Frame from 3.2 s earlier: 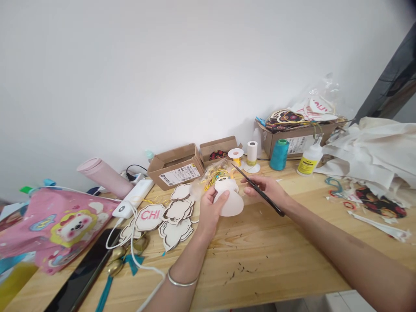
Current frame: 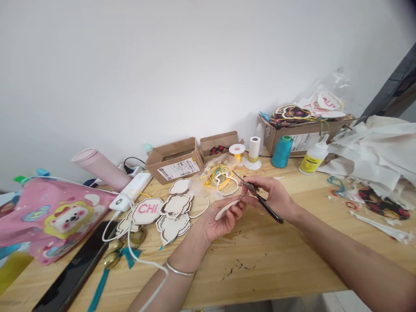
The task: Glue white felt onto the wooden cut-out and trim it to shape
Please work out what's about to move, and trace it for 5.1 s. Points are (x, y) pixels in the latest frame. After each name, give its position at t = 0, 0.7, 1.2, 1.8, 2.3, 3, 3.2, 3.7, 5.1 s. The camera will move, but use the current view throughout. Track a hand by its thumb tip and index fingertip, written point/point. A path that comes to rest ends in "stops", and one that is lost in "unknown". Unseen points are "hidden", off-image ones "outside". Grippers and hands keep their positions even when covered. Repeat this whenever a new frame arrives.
white felt-covered wooden cut-out: (228, 207) (223, 186) (219, 186) stops
black scissors: (257, 196) (260, 185) (259, 188) (259, 187) (261, 188) (265, 185) (262, 186) stops
left hand: (236, 195)/(245, 194) (232, 190)/(226, 178) (229, 189)/(224, 178) stops
right hand: (243, 195)/(240, 185) (247, 193)/(246, 179) (246, 196)/(248, 185) (247, 195)/(250, 184) (248, 194)/(256, 190) (252, 191)/(261, 188) (254, 196)/(264, 190) (254, 195)/(265, 192) (254, 193)/(263, 189)

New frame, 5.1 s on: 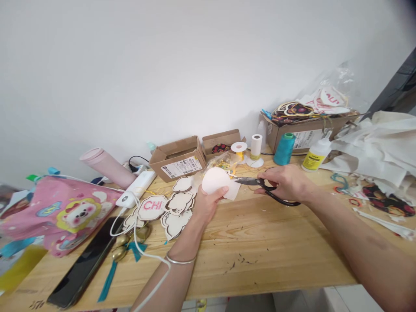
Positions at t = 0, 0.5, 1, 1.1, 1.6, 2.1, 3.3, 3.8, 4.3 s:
white felt-covered wooden cut-out: (219, 183) (219, 182) (219, 183) (220, 183) (219, 184) (221, 186) (233, 197) stops
black scissors: (265, 185) (265, 185) (266, 185) (266, 185) (266, 185) (264, 175) (262, 184) (254, 196) (253, 195)
right hand: (255, 189)/(265, 186) (255, 189)/(264, 186) (256, 189)/(265, 187) (256, 189)/(267, 188) (255, 188)/(267, 187) (250, 173)/(253, 186) (248, 186)/(244, 184) (242, 201)/(242, 186) (241, 201)/(241, 187)

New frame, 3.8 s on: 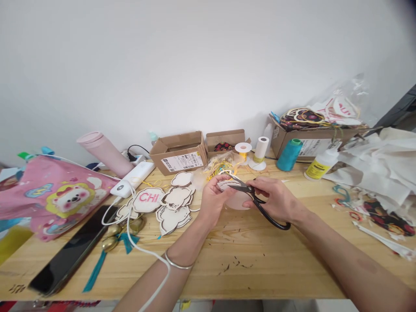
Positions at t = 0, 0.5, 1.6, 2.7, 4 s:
white felt-covered wooden cut-out: (235, 196) (236, 195) (236, 200) (215, 171) (215, 171)
black scissors: (256, 198) (255, 198) (263, 190) (255, 195) (256, 194)
left hand: (237, 187)/(229, 178) (237, 187)/(229, 180) (234, 184)/(226, 178) (222, 175)/(220, 170) (224, 177)/(221, 171)
right hand: (243, 203)/(243, 188) (242, 203)/(243, 188) (246, 192)/(244, 188) (243, 196)/(250, 193) (247, 194)/(253, 190)

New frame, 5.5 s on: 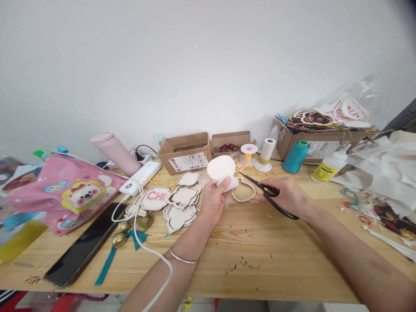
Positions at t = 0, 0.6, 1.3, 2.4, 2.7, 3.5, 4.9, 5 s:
right hand: (256, 195)/(265, 195) (256, 199)/(263, 195) (255, 195)/(263, 195) (254, 194)/(261, 191) (255, 194)/(263, 192) (259, 191)/(266, 193) (250, 194)/(256, 194) (250, 194)/(256, 194)

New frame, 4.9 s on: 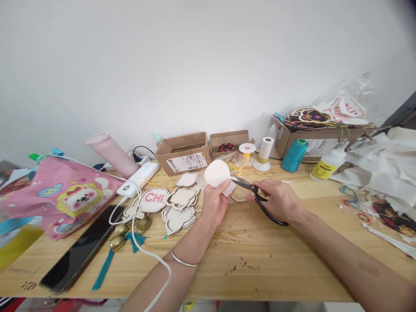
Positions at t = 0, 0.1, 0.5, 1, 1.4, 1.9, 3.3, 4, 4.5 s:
white felt-covered wooden cut-out: (219, 177) (219, 177) (219, 177) (218, 176) (244, 199) (241, 192) (240, 201) (237, 194) (236, 193)
black scissors: (258, 194) (258, 194) (257, 193) (269, 183) (266, 187) (270, 180) (275, 189) (265, 198) (265, 200)
left hand: (231, 180)/(223, 168) (231, 180)/(223, 168) (230, 179)/(222, 168) (231, 179)/(222, 168) (247, 192)/(243, 183) (244, 187)/(243, 180) (245, 186)/(244, 188) (241, 184)/(239, 182) (241, 183)/(239, 182)
right hand: (248, 194)/(255, 194) (248, 193)/(255, 193) (247, 193)/(257, 195) (255, 179)/(258, 188) (252, 189)/(251, 186) (261, 182)/(256, 176) (262, 192)/(259, 183) (255, 199)/(257, 190) (254, 200)/(255, 200)

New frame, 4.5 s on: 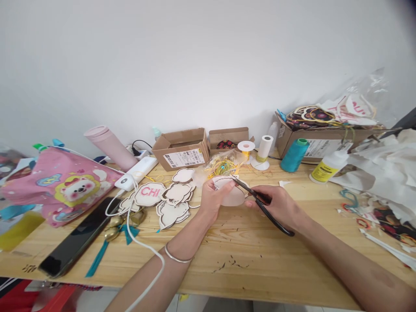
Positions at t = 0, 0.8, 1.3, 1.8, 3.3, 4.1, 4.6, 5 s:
white felt-covered wooden cut-out: (229, 192) (231, 193) (232, 193) (232, 192) (234, 199) (233, 196) (238, 197) (237, 195)
black scissors: (259, 200) (256, 196) (256, 195) (255, 197) (261, 195) (268, 191) (268, 190) (265, 193)
right hand: (248, 199)/(249, 199) (244, 195)/(254, 191) (246, 192)/(256, 196) (245, 199)/(253, 196) (259, 193)/(259, 189) (266, 197)/(255, 196) (255, 189)/(255, 191) (251, 199)/(253, 189)

